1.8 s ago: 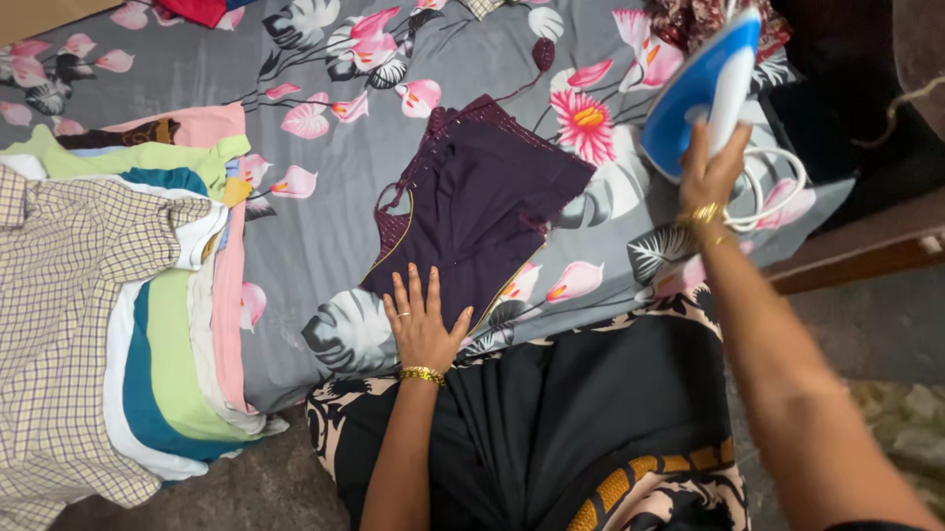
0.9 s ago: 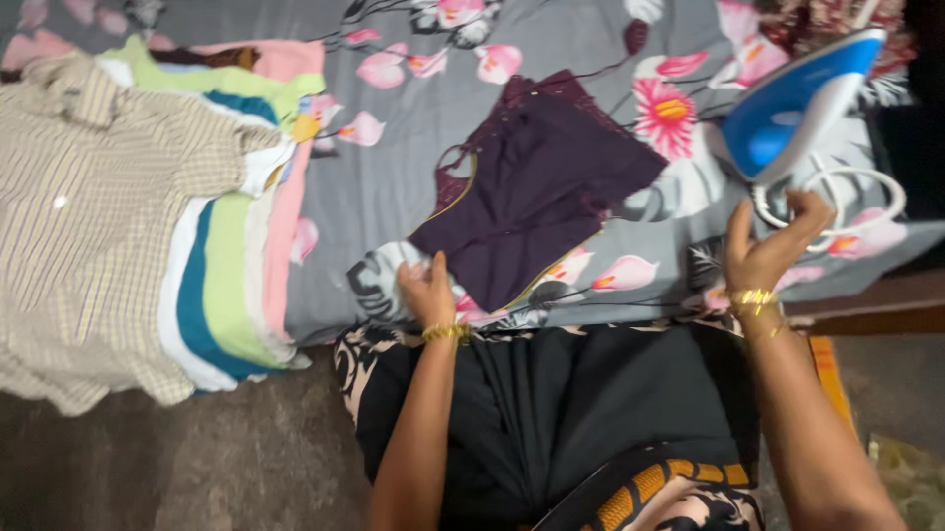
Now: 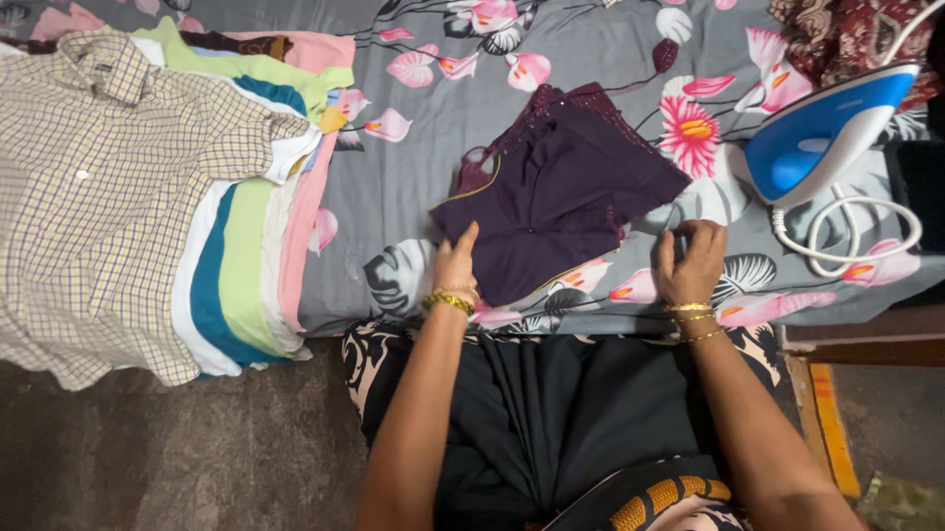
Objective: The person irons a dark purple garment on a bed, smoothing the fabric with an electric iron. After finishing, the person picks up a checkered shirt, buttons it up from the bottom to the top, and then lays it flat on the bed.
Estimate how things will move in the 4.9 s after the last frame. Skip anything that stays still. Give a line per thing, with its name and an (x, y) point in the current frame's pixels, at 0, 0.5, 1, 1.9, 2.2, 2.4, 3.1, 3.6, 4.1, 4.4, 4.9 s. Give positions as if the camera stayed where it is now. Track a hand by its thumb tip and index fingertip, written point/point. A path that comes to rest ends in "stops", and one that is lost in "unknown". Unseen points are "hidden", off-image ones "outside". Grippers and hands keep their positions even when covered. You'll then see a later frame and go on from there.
dark purple blouse: (558, 189) (371, 238) outside (154, 263) (134, 260) stops
cream checkered shirt: outside outside outside outside outside outside outside outside outside outside (603, 27)
left hand: (475, 226)/(467, 231) (281, 206)/(262, 231) outside (9, 178)/outside (335, 234)/(299, 208) (473, 233)/(447, 197) (507, 219)/(483, 178) (506, 226)/(483, 184) (504, 227)/(482, 185) (502, 229)/(482, 187) (492, 226)/(472, 186)
right hand: (668, 233)/(684, 226) (678, 230)/(692, 226) (682, 236)/(689, 229) (695, 238)/(697, 238) (689, 248)/(696, 237) (671, 239)/(683, 212) (619, 170)/(652, 142) (602, 94)/(619, 59) (594, 41)/outside (605, 37)/(606, 21) (536, 189)/(538, 191)

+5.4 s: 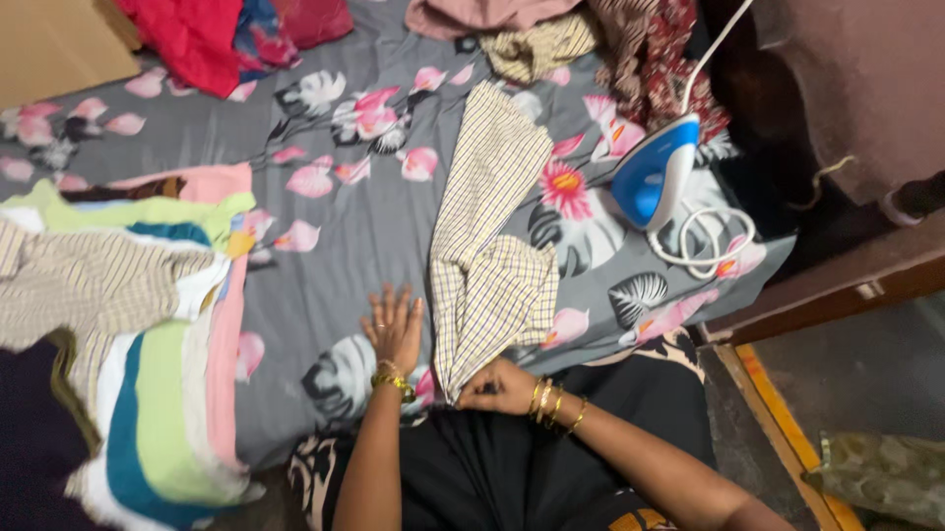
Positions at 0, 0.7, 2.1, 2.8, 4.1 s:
cream checkered shirt: (487, 243) (529, 256) (583, 339) hidden (475, 264)
left hand: (423, 309)/(407, 285) (485, 339)/(461, 321) (549, 405)/(521, 350) (303, 499)/(256, 482) (393, 355)/(381, 360)
right hand: (466, 404)/(462, 403) (569, 288)/(582, 276) (535, 264)/(545, 253) (803, 472)/(813, 418) (585, 344)/(604, 328)

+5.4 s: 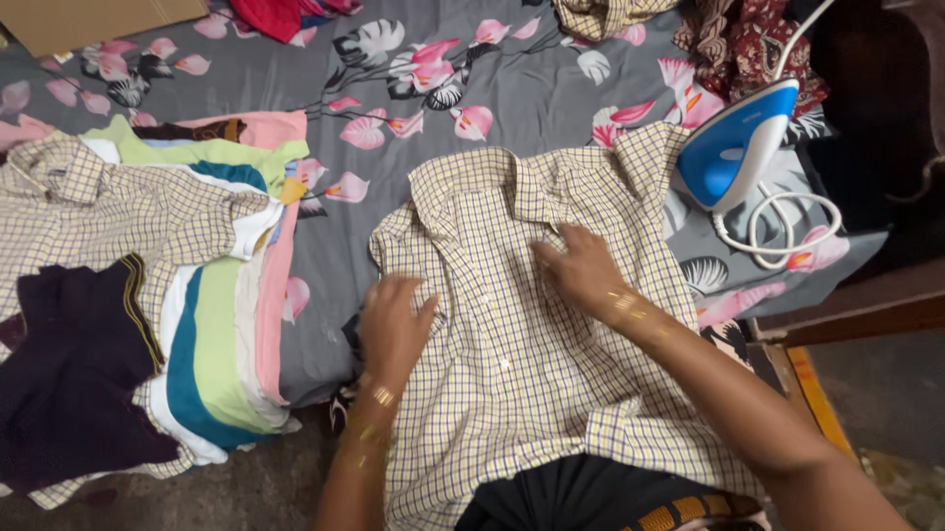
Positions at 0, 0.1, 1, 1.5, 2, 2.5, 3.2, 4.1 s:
left hand: (437, 299)/(420, 281) (453, 264)/(442, 245) (488, 210)/(472, 215) (446, 219)/(428, 222) (429, 233)/(413, 216) (414, 237)/(433, 225) (433, 236)/(438, 227) (451, 205)/(432, 179)
right hand: (542, 266)/(531, 242) (518, 236)/(508, 213) (545, 210)/(541, 211) (572, 224)/(578, 218) (570, 246)/(578, 231) (583, 203)/(595, 199) (584, 204)/(585, 198) (544, 220)/(530, 209)

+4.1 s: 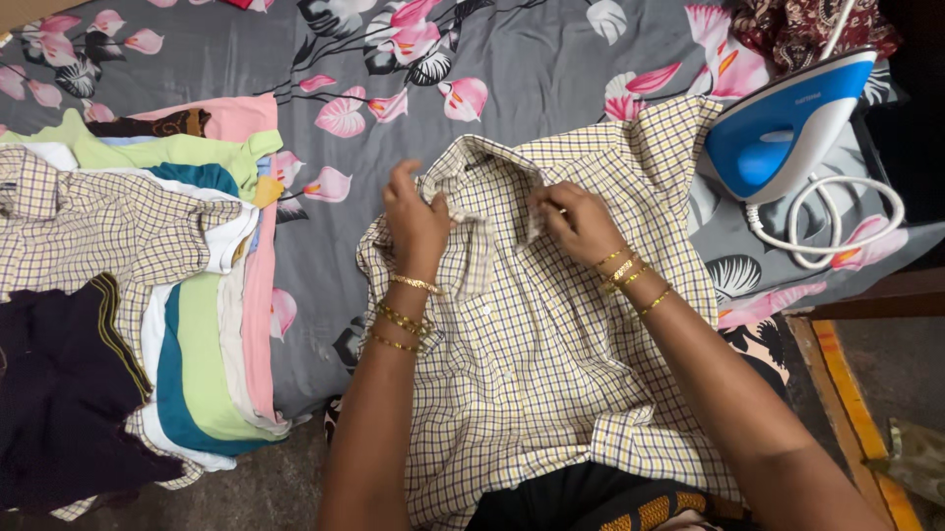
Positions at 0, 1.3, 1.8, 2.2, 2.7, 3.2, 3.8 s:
cream checkered shirt: (534, 324) (546, 358) (541, 394) (550, 403) (566, 413) (573, 413) (554, 407)
left hand: (441, 195)/(417, 166) (502, 270)/(499, 254) (504, 317)/(505, 309) (510, 340)/(510, 322) (509, 345)/(510, 322) (513, 347)/(511, 323) (522, 330)/(523, 311)
right hand: (550, 211)/(533, 199) (521, 287)/(519, 275) (518, 335)/(517, 325) (524, 356)/(519, 342) (530, 368)/(529, 361) (546, 363)/(536, 354) (545, 363)/(544, 354)

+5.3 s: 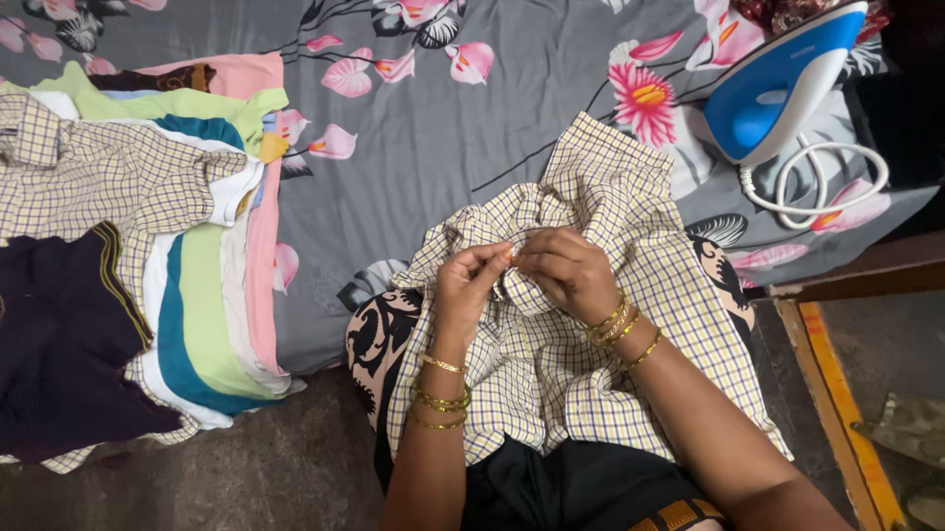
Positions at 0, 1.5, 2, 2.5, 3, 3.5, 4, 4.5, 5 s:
left hand: (505, 256)/(507, 244) (503, 265)/(505, 249) (499, 271)/(500, 259) (506, 266)/(505, 261) (515, 278)/(510, 259) (516, 280)/(501, 236) (512, 281)/(488, 234) (513, 285)/(494, 239) (513, 284)/(491, 244)

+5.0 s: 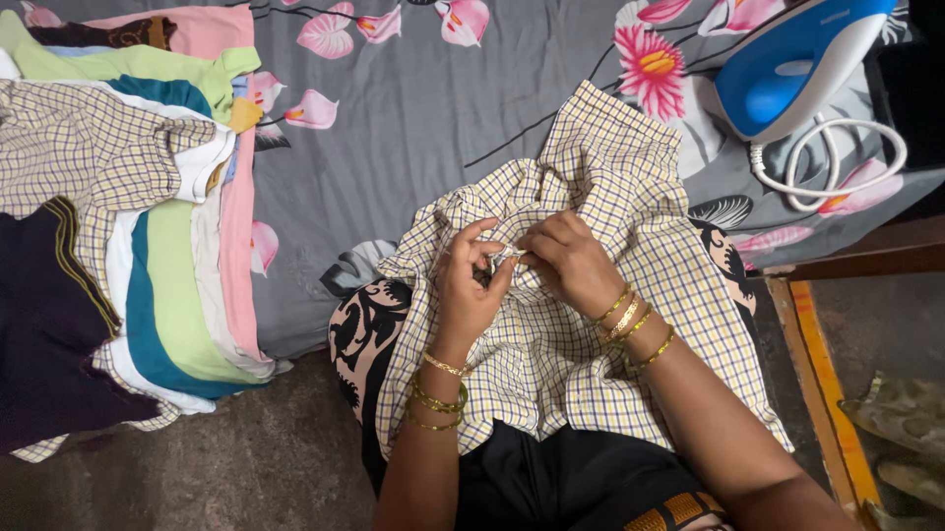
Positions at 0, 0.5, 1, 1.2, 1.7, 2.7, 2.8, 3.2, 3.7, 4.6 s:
left hand: (515, 263)/(493, 221) (517, 259)/(514, 247) (517, 253)/(513, 245) (511, 256)/(511, 250) (506, 262)/(516, 249) (508, 250)/(512, 233) (513, 251)/(513, 234) (525, 259)/(517, 235) (536, 264)/(527, 242) (534, 261)/(516, 246)
right hand: (525, 263)/(521, 245) (529, 262)/(529, 248) (532, 259)/(531, 246) (531, 257)/(531, 247) (528, 256)/(527, 248) (550, 259)/(543, 247) (549, 259)/(545, 249) (550, 267)/(565, 255) (557, 266)/(565, 252) (560, 264)/(583, 261)

